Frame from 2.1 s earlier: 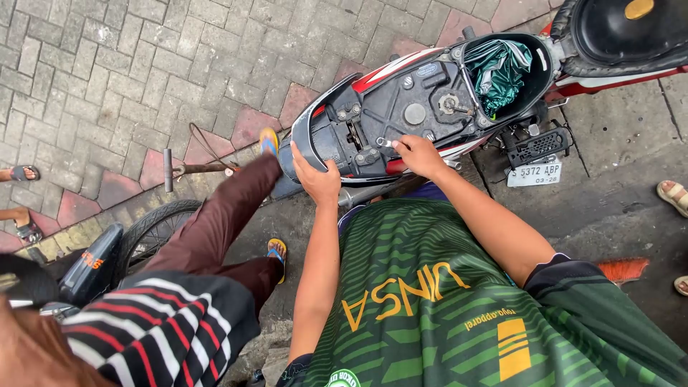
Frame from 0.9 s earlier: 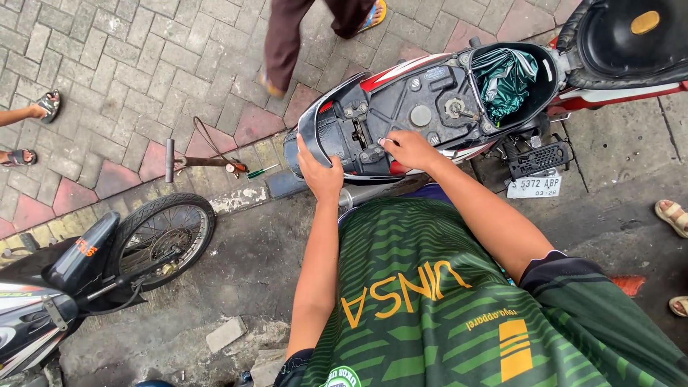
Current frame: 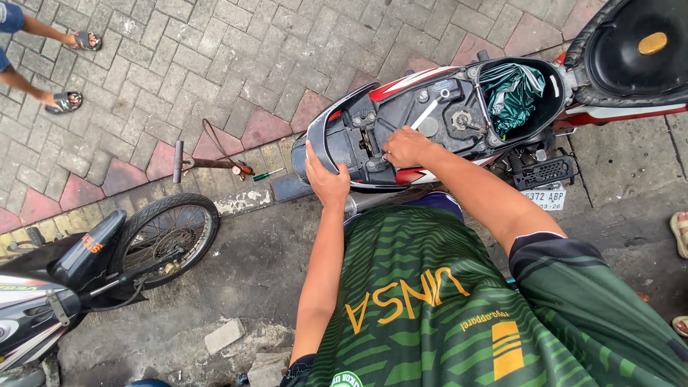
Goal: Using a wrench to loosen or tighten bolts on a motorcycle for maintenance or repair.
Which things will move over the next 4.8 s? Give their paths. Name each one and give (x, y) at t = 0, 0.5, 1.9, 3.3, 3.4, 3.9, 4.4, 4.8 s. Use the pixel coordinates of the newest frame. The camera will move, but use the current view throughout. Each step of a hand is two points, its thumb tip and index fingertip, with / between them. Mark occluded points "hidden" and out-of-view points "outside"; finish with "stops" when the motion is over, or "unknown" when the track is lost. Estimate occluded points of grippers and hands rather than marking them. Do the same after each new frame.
silver double-ended ring wrench: (417, 124) (389, 114) (431, 149) (417, 181) (420, 171) (416, 122) (398, 116) (423, 182)
right hand: (384, 156)/(391, 154) (381, 158)/(382, 151) (389, 156)/(396, 158) (384, 163)/(393, 177) (384, 151)/(395, 158) (385, 156)/(390, 150) (387, 158)/(390, 153) (387, 162)/(396, 172)

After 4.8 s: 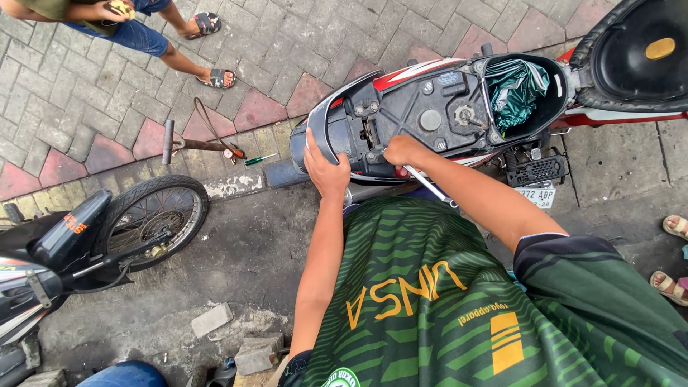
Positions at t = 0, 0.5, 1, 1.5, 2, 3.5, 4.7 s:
silver double-ended ring wrench: (421, 178) (421, 128) (412, 119) (406, 113) (426, 144) (429, 156) (364, 185)
right hand: (386, 156)/(395, 166) (386, 150)/(392, 149) (386, 154)/(390, 148) (387, 150)/(392, 148) (387, 143)/(395, 151) (388, 155)/(398, 155) (357, 186)/(348, 196)

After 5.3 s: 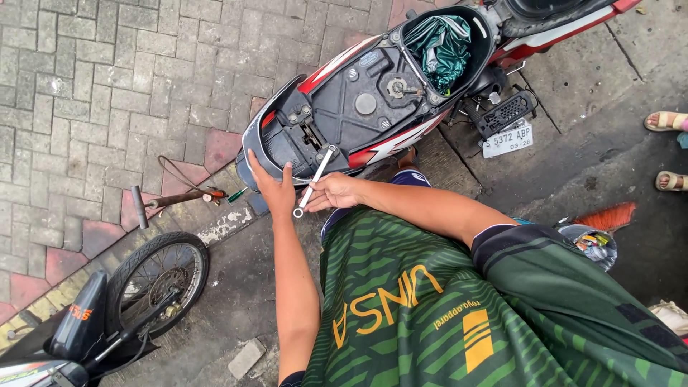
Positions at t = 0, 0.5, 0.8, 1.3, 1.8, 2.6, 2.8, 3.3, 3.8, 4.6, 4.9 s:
silver double-ended ring wrench: (315, 181) (316, 183) (321, 180) (377, 136) (374, 128) (360, 118) (370, 125) (373, 151) (351, 109) stops
left hand: (286, 164)/(247, 149) (271, 169)/(251, 151) (272, 168)/(250, 149) (280, 166)/(239, 164) (272, 167)/(270, 163) (274, 166)/(271, 163) (275, 165)/(255, 172) (276, 164)/(250, 162) (271, 163)/(237, 147) stops
right hand: (307, 185)/(302, 194) (308, 187)/(302, 197) (315, 187)/(309, 194) (377, 143)/(372, 133) (370, 126)/(372, 134) (353, 122)/(361, 119) (359, 130)/(367, 132) (363, 149)/(370, 158) (338, 111)/(343, 115) (343, 126)/(348, 122) (341, 125)/(344, 120)

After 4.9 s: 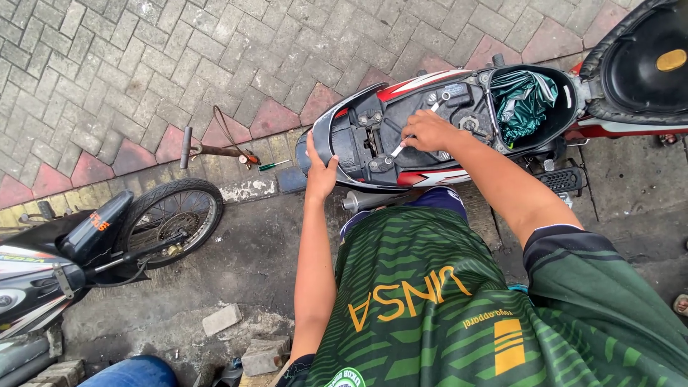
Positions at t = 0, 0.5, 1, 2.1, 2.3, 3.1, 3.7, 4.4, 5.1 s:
silver double-ended ring wrench: (417, 129) (404, 122) (426, 168) (430, 134) (424, 129) (394, 118) (379, 119) (418, 138) (422, 142)
right hand: (402, 144)/(405, 140) (394, 144)/(398, 135) (407, 172)/(413, 174) (403, 146)/(413, 145) (400, 146)/(408, 143) (387, 151)/(390, 139) (382, 153)/(378, 138) (394, 156)/(404, 149) (397, 156)/(407, 153)

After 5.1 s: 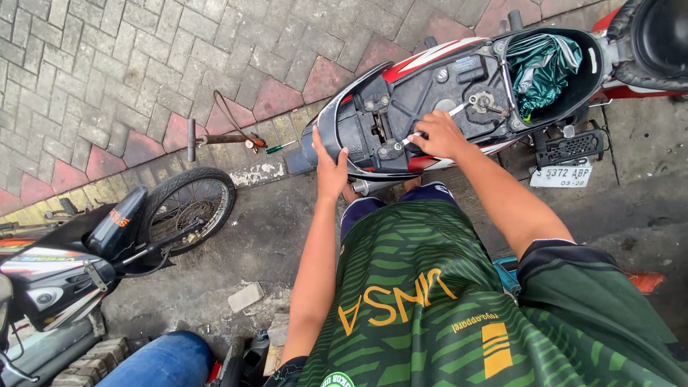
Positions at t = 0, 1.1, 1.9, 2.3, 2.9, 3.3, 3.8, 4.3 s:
silver double-ended ring wrench: (435, 123) (413, 115) (405, 103) (388, 100) (380, 102) (411, 116) (413, 116) (419, 92)
right hand: (410, 139)/(420, 135) (391, 143)/(401, 134) (387, 139)/(396, 127) (384, 142)/(388, 125) (381, 144)/(384, 127) (393, 142)/(400, 131) (391, 142)/(399, 134) (394, 112)/(403, 106)

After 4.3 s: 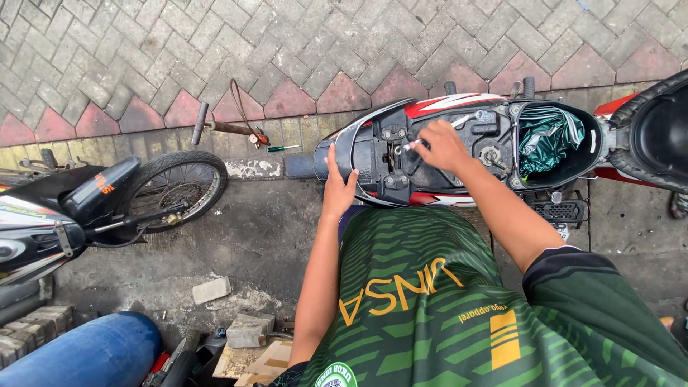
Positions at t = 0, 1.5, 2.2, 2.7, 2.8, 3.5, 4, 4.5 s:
silver double-ended ring wrench: (439, 133) (436, 100) (436, 144) (435, 99) (432, 97) (432, 159) (443, 140) (439, 105)
right hand: (411, 146)/(420, 142) (410, 126)/(416, 118) (416, 137)/(416, 149) (410, 126)/(414, 119) (409, 127)/(413, 117) (412, 142)/(412, 154) (419, 128)/(419, 135) (409, 125)/(414, 123)

